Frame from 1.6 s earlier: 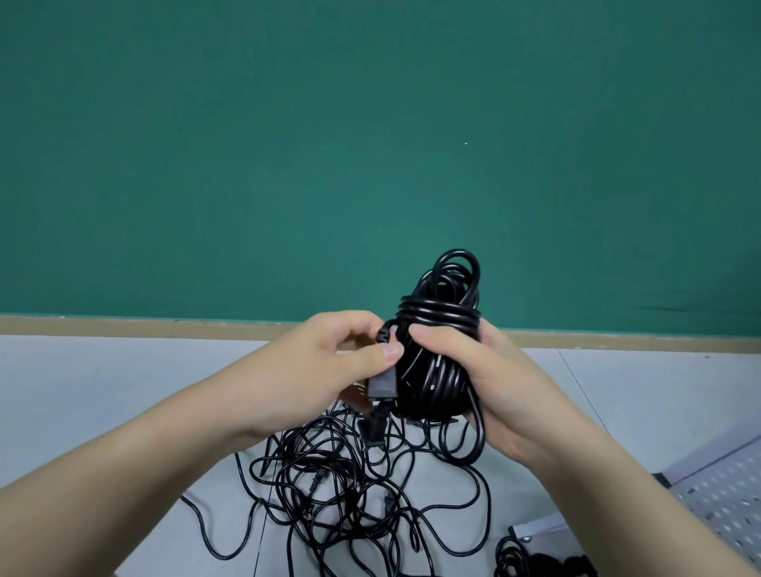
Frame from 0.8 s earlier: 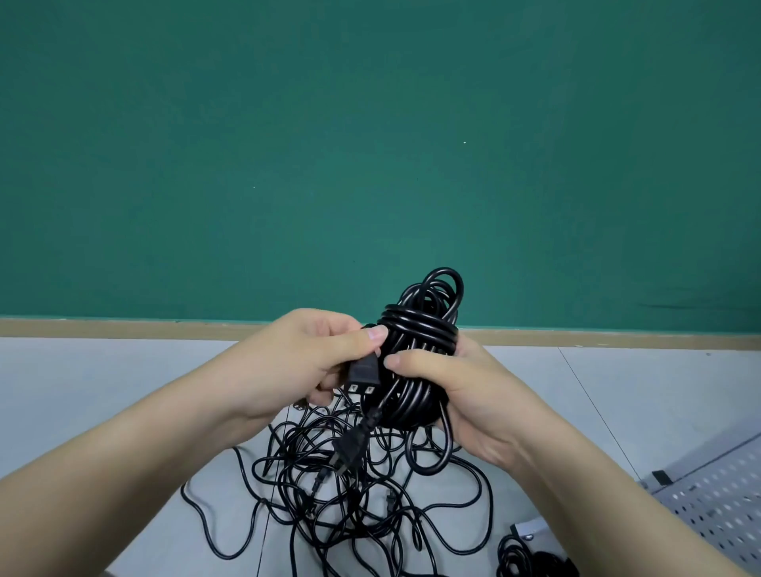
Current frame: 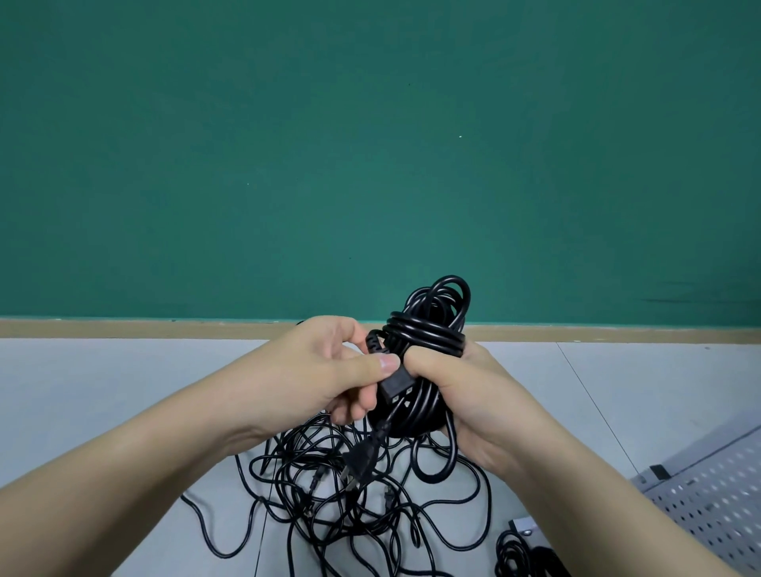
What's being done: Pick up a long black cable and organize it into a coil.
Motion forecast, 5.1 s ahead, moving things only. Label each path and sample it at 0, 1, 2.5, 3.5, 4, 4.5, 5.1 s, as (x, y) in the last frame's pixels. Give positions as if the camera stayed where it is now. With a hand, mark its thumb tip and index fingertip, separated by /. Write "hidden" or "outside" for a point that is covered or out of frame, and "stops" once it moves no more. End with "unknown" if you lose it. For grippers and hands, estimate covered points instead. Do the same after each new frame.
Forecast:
black power cable bundle: (419, 363) (413, 387) (394, 354) (386, 364) (380, 364) (393, 364) (402, 364)
left hand: (394, 359)/(376, 369) (422, 422)/(425, 363) (381, 338)/(368, 320) (373, 400)/(382, 325) (379, 391)/(378, 327) (401, 390)/(392, 334) (398, 385)/(401, 329)
right hand: (399, 375)/(383, 368) (405, 414)/(393, 402) (384, 358)/(357, 342) (384, 392)/(360, 342) (384, 389)/(359, 339) (396, 377)/(369, 339) (404, 374)/(381, 341)

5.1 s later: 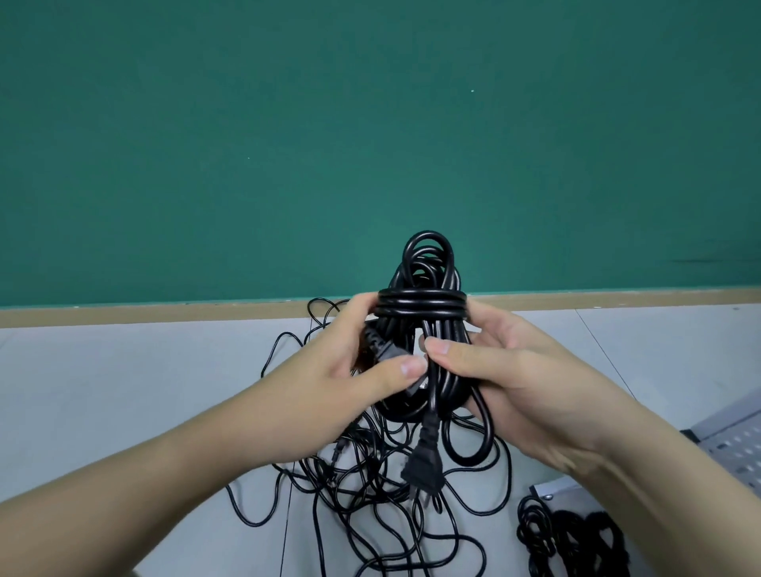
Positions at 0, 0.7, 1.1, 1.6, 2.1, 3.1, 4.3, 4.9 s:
black power cable bundle: (421, 337) (430, 342) (434, 329) (428, 318) (445, 308) (419, 322) (447, 324) (506, 368)
left hand: (418, 360)/(418, 301) (414, 319)/(422, 309) (413, 350)/(387, 304) (412, 352)/(384, 321) (424, 346)/(412, 258) (423, 359)/(406, 280) (467, 357)/(417, 291) (496, 365)/(464, 331)
right hand: (424, 347)/(397, 314) (434, 381)/(403, 320) (447, 374)/(413, 307) (429, 370)/(412, 295) (433, 365)/(421, 287) (410, 357)/(402, 296) (451, 289)/(412, 300) (504, 329)/(483, 354)

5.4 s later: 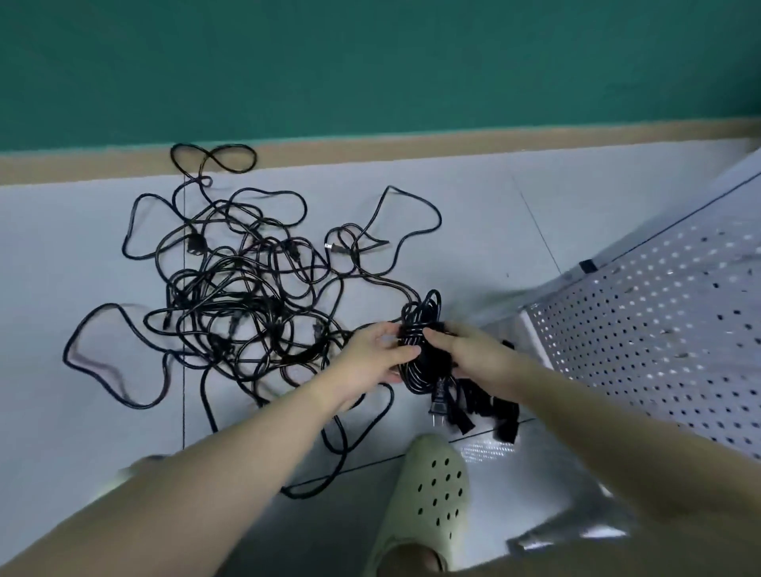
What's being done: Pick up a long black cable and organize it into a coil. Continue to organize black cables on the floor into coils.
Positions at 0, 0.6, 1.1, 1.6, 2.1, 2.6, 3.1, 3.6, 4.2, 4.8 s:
black power cable bundle: (424, 345) (410, 367) (399, 377) (386, 404) stops
long black power cable: (297, 351) (297, 351) (297, 351) (312, 359) (293, 374) (260, 387) (238, 338) outside hidden hidden
left hand: (415, 353)/(412, 336) (398, 382)/(401, 371) (352, 369)/(360, 368) (332, 374)/(320, 368) (317, 384)/(306, 400) (279, 341)/(283, 356) (239, 307)/(226, 348) outside outside unknown
right hand: (424, 331)/(418, 334) (425, 375)/(415, 365) (393, 360)/(387, 347) (340, 356)/(340, 363) (335, 362)/(325, 373) (307, 385)/(298, 402) (295, 325)/(292, 291) (270, 146)/(305, 185) unknown

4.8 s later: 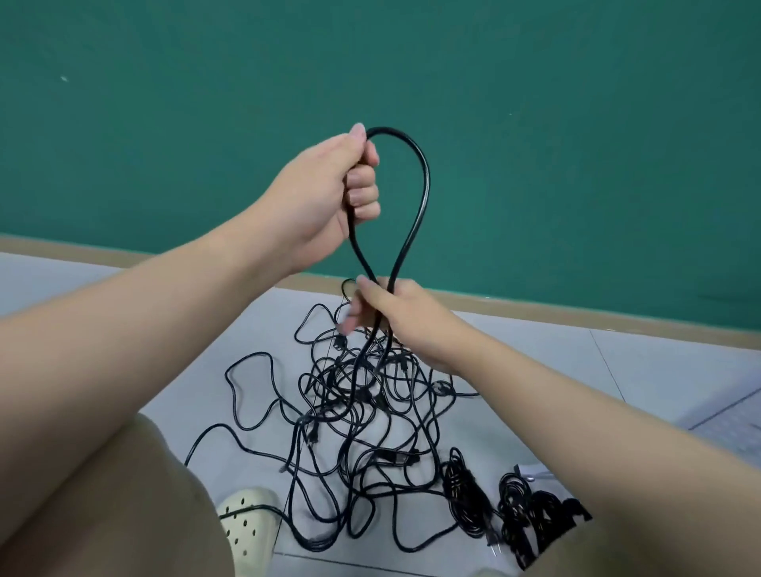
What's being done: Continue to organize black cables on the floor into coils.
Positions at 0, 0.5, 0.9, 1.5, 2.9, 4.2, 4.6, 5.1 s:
long black power cable: (386, 268) (434, 231) (354, 232) (413, 235) (367, 231) (450, 248) (353, 271) (400, 245)
left hand: (360, 132)/(371, 160) (437, 289)/(424, 323) (334, 126)/(338, 156) (396, 231)/(422, 222) (388, 291)/(387, 298) (456, 329)/(457, 308) (373, 198)/(372, 222) (373, 228)/(388, 217)
right hand: (354, 286)/(356, 317) (448, 126)/(451, 154) (343, 277)/(341, 277) (424, 121)/(426, 147) (376, 102)/(385, 132) (433, 123)/(460, 163) (375, 179)/(348, 225) (368, 162)/(394, 190)

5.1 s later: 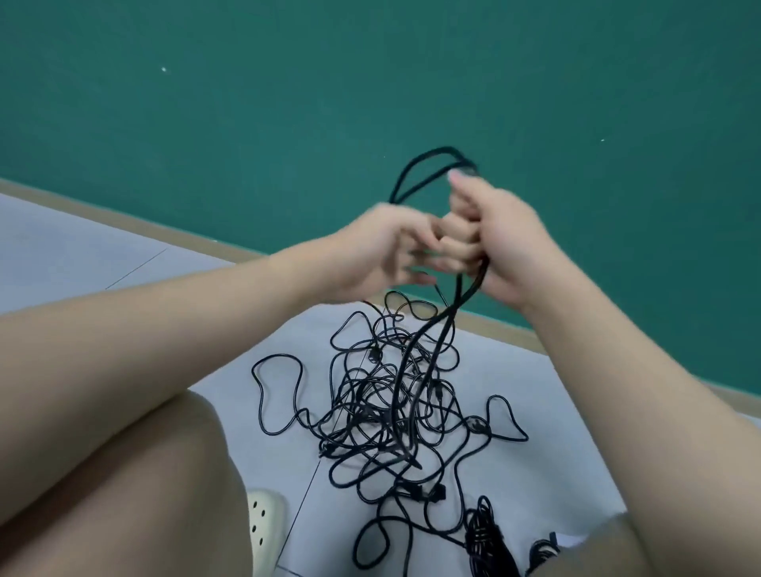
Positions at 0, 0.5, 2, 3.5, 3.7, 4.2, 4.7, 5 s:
long black power cable: (470, 274) (404, 280) (407, 234) (495, 165) (544, 134) (503, 215) (555, 236) (528, 251)
left hand: (443, 251)/(460, 241) (447, 217)/(420, 241) (380, 153)/(396, 190) (495, 271)/(489, 233) (489, 245)/(479, 300) (470, 240)/(457, 288) (482, 294)/(434, 332) (479, 278)/(441, 294)
right hand: (447, 177)/(474, 212) (505, 172)/(450, 218) (389, 237)/(404, 267) (529, 162)/(516, 214) (626, 121)/(591, 141) (491, 216)/(450, 236) (556, 203)/(551, 218) (518, 222)/(503, 253)

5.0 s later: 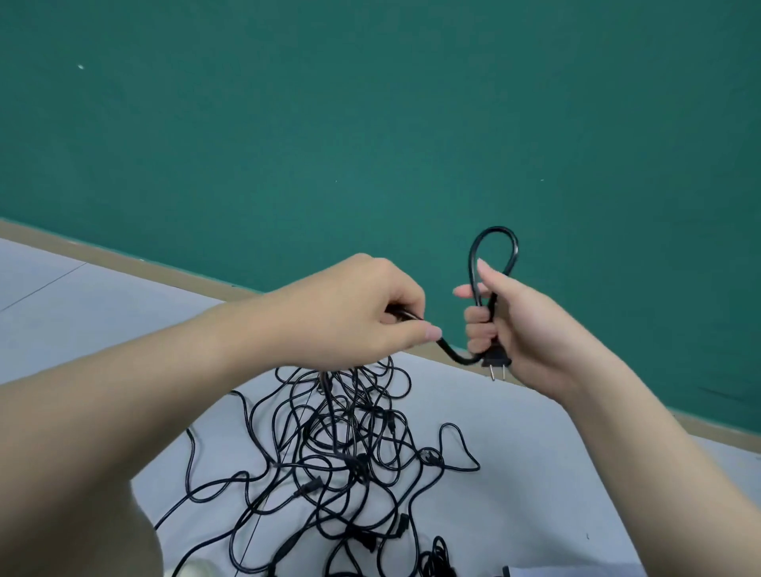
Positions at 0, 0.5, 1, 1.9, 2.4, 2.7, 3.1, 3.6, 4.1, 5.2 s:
long black power cable: (487, 297) (419, 365) (412, 365) (441, 301) (466, 308) (497, 307) (589, 341) (455, 352) (506, 336) (625, 343)
left hand: (440, 330)/(401, 347) (435, 331)/(388, 313) (428, 327)/(361, 321) (374, 269)/(322, 310) (425, 312)/(412, 349) (455, 334)/(441, 367) (437, 342)/(385, 354) (434, 271)/(378, 292) (442, 279)/(415, 334) (455, 355)/(391, 348)
right hand: (475, 265)/(461, 294) (376, 346)/(376, 388) (367, 352)/(380, 394) (412, 276)/(435, 322) (438, 283)/(412, 300) (477, 275)/(462, 297) (579, 303)/(577, 316) (410, 330)/(416, 368) (477, 297)/(465, 316) (581, 312)/(588, 324)

